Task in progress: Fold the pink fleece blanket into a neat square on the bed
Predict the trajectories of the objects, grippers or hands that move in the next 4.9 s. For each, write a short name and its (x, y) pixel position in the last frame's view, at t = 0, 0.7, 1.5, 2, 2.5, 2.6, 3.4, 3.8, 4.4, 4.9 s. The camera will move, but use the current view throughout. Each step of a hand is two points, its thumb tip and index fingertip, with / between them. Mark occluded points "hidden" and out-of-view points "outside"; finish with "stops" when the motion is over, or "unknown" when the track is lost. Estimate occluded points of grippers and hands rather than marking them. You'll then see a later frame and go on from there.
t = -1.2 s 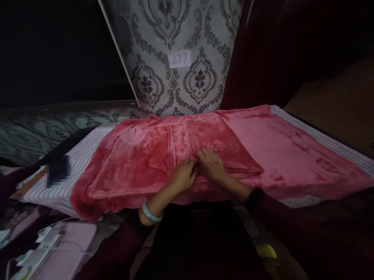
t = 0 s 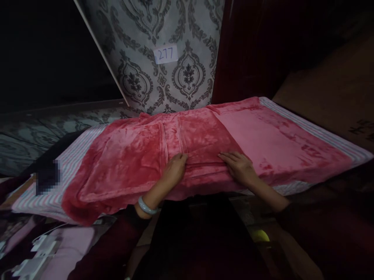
left hand: (180, 164)/(187, 162) (181, 170)/(188, 166) (174, 135)/(178, 133) unknown
right hand: (227, 161)/(217, 155) (230, 166)/(216, 158) (197, 169)/(188, 163) (196, 168)/(188, 162) (196, 171)/(189, 165) (197, 170)/(189, 162) (222, 168)/(218, 155) (219, 162)/(214, 151) (178, 133)/(176, 124) (174, 133)/(174, 125)

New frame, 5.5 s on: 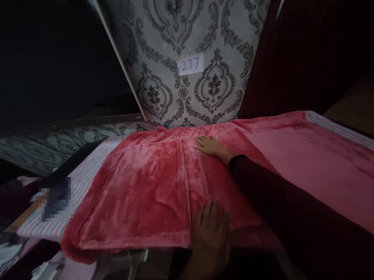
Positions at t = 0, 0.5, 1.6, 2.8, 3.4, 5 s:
left hand: (224, 231)/(229, 214) (222, 227)/(227, 212) (178, 242)/(178, 220) (181, 232)/(183, 215) (173, 226)/(182, 219) (183, 227)/(191, 215)
right hand: (195, 147)/(195, 139) (199, 148)/(198, 140) (232, 212)/(219, 196) (191, 162)/(192, 160) (180, 149)/(179, 144) (182, 137)/(182, 139)

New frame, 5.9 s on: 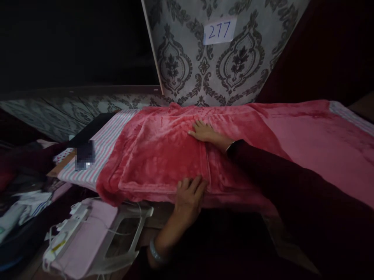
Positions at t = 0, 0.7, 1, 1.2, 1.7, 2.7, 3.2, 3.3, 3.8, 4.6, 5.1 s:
left hand: (200, 189)/(207, 180) (187, 186)/(185, 171) (187, 190)/(188, 175) (201, 190)/(203, 173) (212, 193)/(216, 178) unknown
right hand: (187, 134)/(190, 125) (202, 193)/(194, 175) (206, 189)/(196, 175) (233, 172)/(226, 154) (221, 187)/(217, 168) (195, 188)/(187, 174) (185, 131)/(185, 119) (180, 126)/(182, 116) (181, 130)/(187, 121) (178, 130)/(182, 121) (178, 140)/(180, 130)

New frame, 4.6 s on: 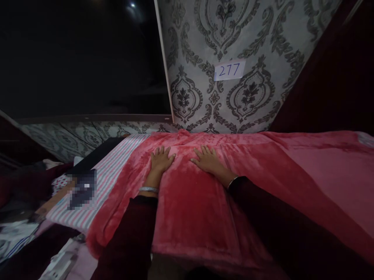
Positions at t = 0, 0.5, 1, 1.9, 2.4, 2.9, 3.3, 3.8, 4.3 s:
left hand: (174, 155)/(169, 148) (173, 154)/(168, 148) (176, 181)/(173, 168) (162, 233)/(175, 218) (166, 246)/(172, 235) (163, 226)/(164, 205) (184, 230)/(186, 209) (252, 254)/(249, 222) (238, 177)/(234, 180)
right hand: (190, 160)/(194, 149) (192, 173)/(192, 160) (195, 194)/(195, 174) (231, 237)/(209, 223) (228, 251)/(221, 241) (211, 261)/(197, 234) (280, 256)/(260, 224) (258, 242)/(246, 219) (256, 241)/(246, 219)

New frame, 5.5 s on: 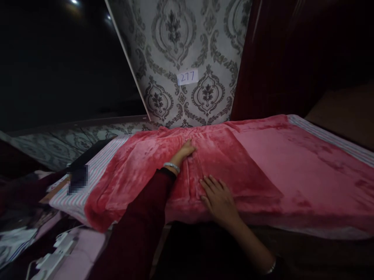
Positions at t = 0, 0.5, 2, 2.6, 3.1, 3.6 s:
left hand: (196, 150)/(192, 139) (197, 156)/(196, 142) (212, 200)/(212, 181) (127, 190)/(123, 182) (118, 194)/(115, 196) (111, 196)/(112, 200)
right hand: (203, 194)/(199, 182) (205, 190)/(200, 178) (231, 186)/(226, 174) (212, 193)/(204, 182) (187, 204)/(180, 195) (188, 206)/(180, 195)

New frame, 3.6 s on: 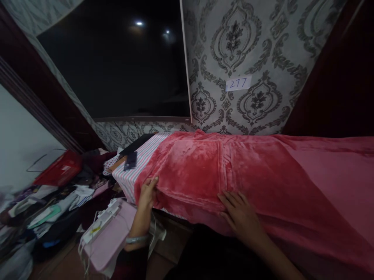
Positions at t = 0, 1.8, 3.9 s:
pink fleece blanket: (225, 171) (271, 179) (236, 177)
left hand: (159, 177)/(157, 181) (235, 177)/(231, 171) (192, 163)/(197, 165)
right hand: (224, 209)/(216, 196) (317, 170)/(310, 159) (265, 200)/(259, 199)

